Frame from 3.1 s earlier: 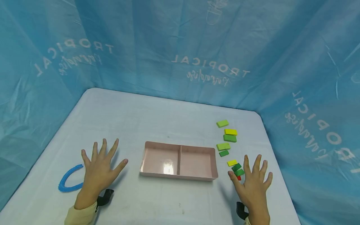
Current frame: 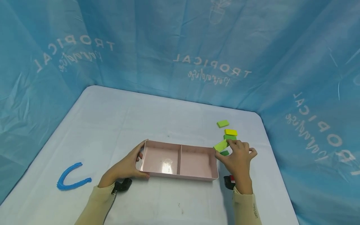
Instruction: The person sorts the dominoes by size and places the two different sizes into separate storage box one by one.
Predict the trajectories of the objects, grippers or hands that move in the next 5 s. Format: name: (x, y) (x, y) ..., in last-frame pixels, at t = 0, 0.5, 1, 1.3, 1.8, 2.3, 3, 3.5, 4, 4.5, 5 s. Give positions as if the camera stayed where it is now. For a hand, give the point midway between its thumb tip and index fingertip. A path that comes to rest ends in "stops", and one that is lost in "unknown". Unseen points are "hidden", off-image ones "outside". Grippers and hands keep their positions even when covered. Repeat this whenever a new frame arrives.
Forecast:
large light green domino: (221, 146) (210, 148) (199, 152) (192, 154) (173, 157) (158, 155) (147, 158) (145, 159) stops
right hand: (222, 146) (212, 149) (201, 153) (193, 154) (174, 157) (158, 155) (146, 160) (143, 161) (143, 163) (143, 165) (144, 158)

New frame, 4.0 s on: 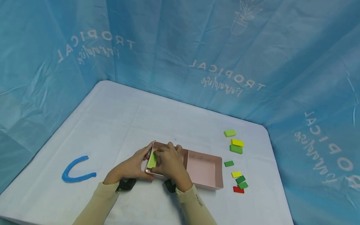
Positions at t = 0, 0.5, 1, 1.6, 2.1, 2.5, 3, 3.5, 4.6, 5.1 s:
right hand: (151, 164) (151, 165) (153, 159) (184, 149) (209, 145) (221, 145) (230, 145) (236, 148) (240, 151) (240, 152)

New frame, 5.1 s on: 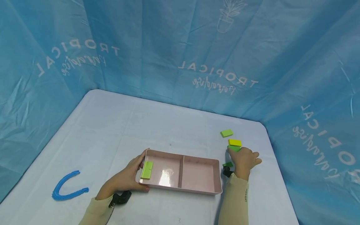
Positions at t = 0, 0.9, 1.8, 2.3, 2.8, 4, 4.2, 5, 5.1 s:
large green domino: (234, 148) (235, 148) (236, 151) (223, 153) (207, 154) (168, 165) (163, 165) (156, 170) (155, 170)
right hand: (237, 153) (238, 150) (238, 150) (225, 152) (207, 154) (168, 165) (165, 165) (155, 172) (155, 173)

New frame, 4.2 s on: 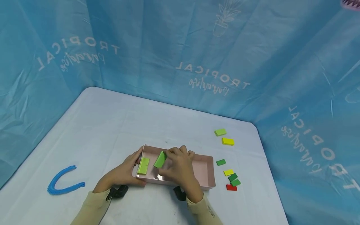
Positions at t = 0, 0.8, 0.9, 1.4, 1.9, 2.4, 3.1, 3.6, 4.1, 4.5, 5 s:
large green domino: (160, 160) (152, 165) stops
right hand: (162, 160) (151, 168) (151, 168) (152, 170) (151, 171) (150, 170) (173, 153) (203, 143) (218, 141) (228, 138) (230, 143)

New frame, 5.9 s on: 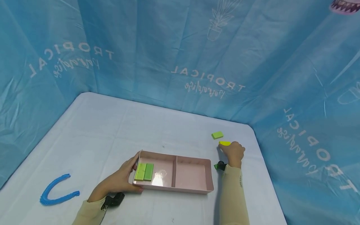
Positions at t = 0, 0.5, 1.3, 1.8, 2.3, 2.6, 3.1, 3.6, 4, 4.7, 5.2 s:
large yellow domino: (225, 144) (223, 144) (222, 144) (211, 145) (197, 150) (185, 153) (169, 162) (161, 169) (158, 171) stops
right hand: (227, 147) (224, 146) (225, 145) (212, 146) (199, 150) (187, 153) (171, 163) (163, 172) (160, 176) stops

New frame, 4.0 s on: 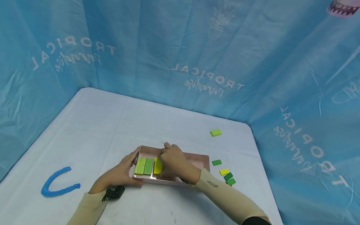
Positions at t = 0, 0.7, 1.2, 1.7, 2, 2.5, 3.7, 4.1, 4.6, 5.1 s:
right hand: (160, 171) (159, 171) (158, 171) (157, 171) (158, 171) (162, 167) (207, 126) (217, 128) (217, 132) (216, 132)

